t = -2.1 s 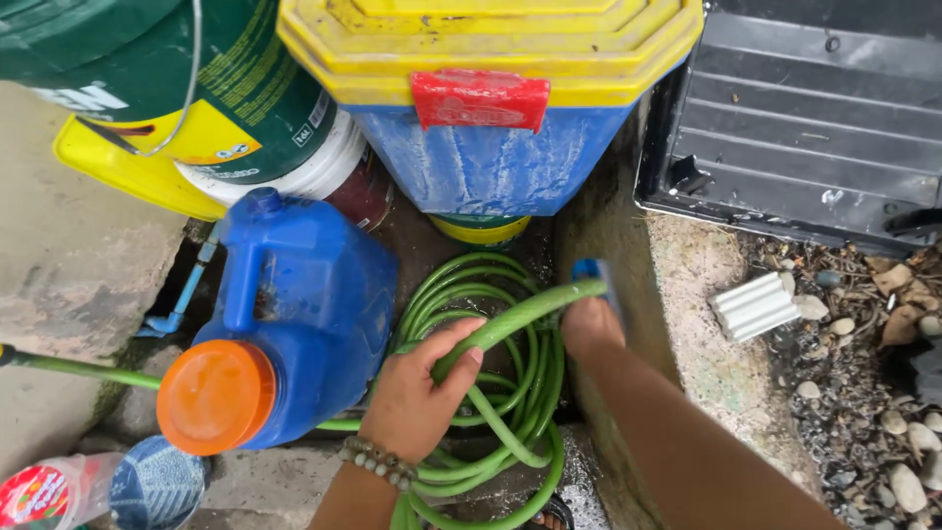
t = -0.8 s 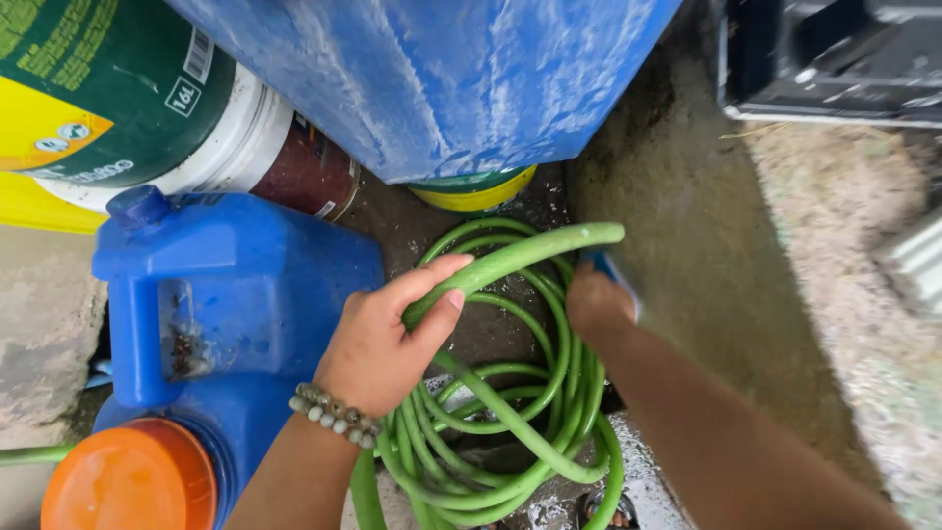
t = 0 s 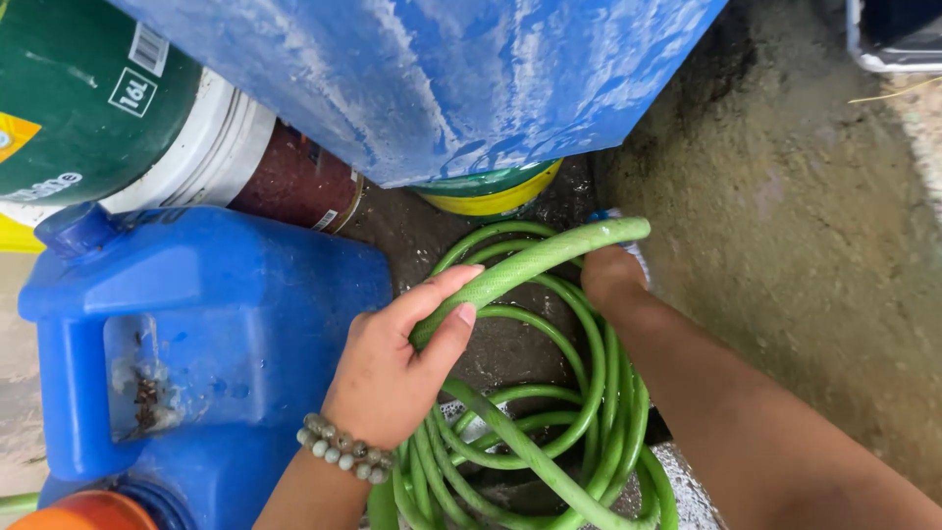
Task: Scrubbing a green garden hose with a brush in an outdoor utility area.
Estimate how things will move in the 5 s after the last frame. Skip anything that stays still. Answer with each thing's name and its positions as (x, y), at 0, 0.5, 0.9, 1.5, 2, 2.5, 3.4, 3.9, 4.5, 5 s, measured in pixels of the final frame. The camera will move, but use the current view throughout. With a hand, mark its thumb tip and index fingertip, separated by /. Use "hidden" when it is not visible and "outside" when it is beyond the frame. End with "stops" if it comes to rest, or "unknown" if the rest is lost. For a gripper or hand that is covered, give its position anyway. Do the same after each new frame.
green garden hose: (480, 291) (500, 281) (511, 261) (535, 248) (551, 227) (558, 225) (558, 207) (565, 194) (550, 183) (548, 192)
blue scrub brush: (618, 244) (663, 247) (640, 210) (681, 158) (681, 175) (673, 160) (704, 167) (669, 165) (682, 121) (719, 122)
left hand: (469, 314)/(470, 274) (489, 306)/(488, 258) (500, 287)/(502, 239) (521, 276)/(519, 220) (542, 260)/(535, 191) (554, 258)/(541, 191) (551, 240)/(537, 171) (561, 223)/(549, 152) (545, 214)/(538, 140) (542, 225)/(535, 154)
right hand: (593, 266)/(596, 257) (653, 276)/(645, 232) (604, 225)/(605, 225) (647, 172)/(641, 182) (647, 226)/(662, 204) (619, 192)/(630, 152) (674, 211)/(689, 172) (647, 215)/(655, 173) (632, 149)/(644, 120) (670, 169)/(685, 115)

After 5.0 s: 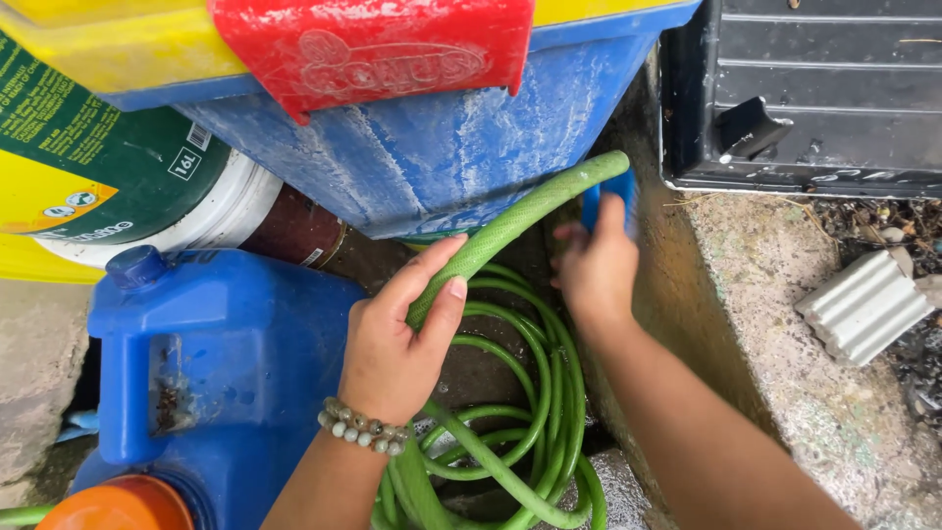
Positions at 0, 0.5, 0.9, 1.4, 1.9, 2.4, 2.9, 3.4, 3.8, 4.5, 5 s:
green garden hose: (465, 264) (454, 292) (468, 309) (468, 322) (448, 324) (436, 321) (472, 292) (478, 283) (465, 300) (496, 347) (533, 406)
blue scrub brush: (611, 203) (594, 335) (582, 222) (581, 257) (572, 276) (562, 279) (576, 255) (584, 195) (575, 314) (614, 308) (650, 314)
left hand: (461, 284)/(458, 239) (449, 312)/(447, 271) (461, 331)/(458, 289) (462, 342)/(462, 298) (444, 345)/(440, 307) (433, 338)/(430, 302) (470, 310)/(467, 269) (475, 300)/(469, 260) (462, 318)/(457, 278) (492, 371)/(487, 321) (530, 436)/(518, 371)
right hand: (580, 235)/(588, 197) (574, 356)/(580, 333) (556, 257)/(567, 245) (558, 283)/(574, 263) (560, 310)/(569, 268) (551, 301)/(558, 270) (544, 263)/(546, 237) (544, 190)/(552, 176) (558, 331)/(563, 308) (596, 336)/(605, 299) (641, 358)/(640, 306)

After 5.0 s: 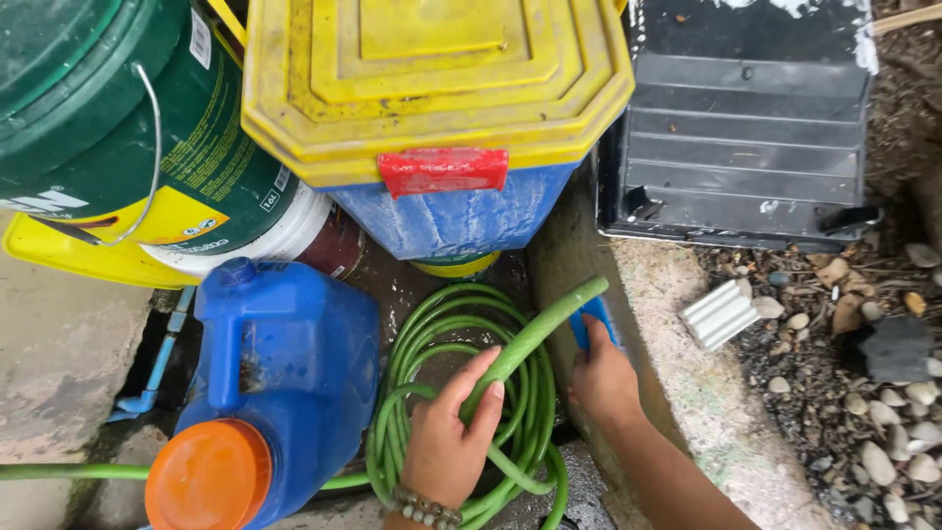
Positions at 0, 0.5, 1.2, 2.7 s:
green garden hose: (500, 370) (500, 377) (478, 385) (435, 349)
blue scrub brush: (593, 324) (601, 307) (567, 280) (543, 291)
left hand: (498, 386)/(492, 349) (499, 397)/(493, 355) (480, 403)/(473, 365) (432, 364)/(428, 336)
right hand: (585, 356)/(587, 319) (577, 336)/(587, 296) (554, 292)/(569, 275) (547, 303)/(553, 275)

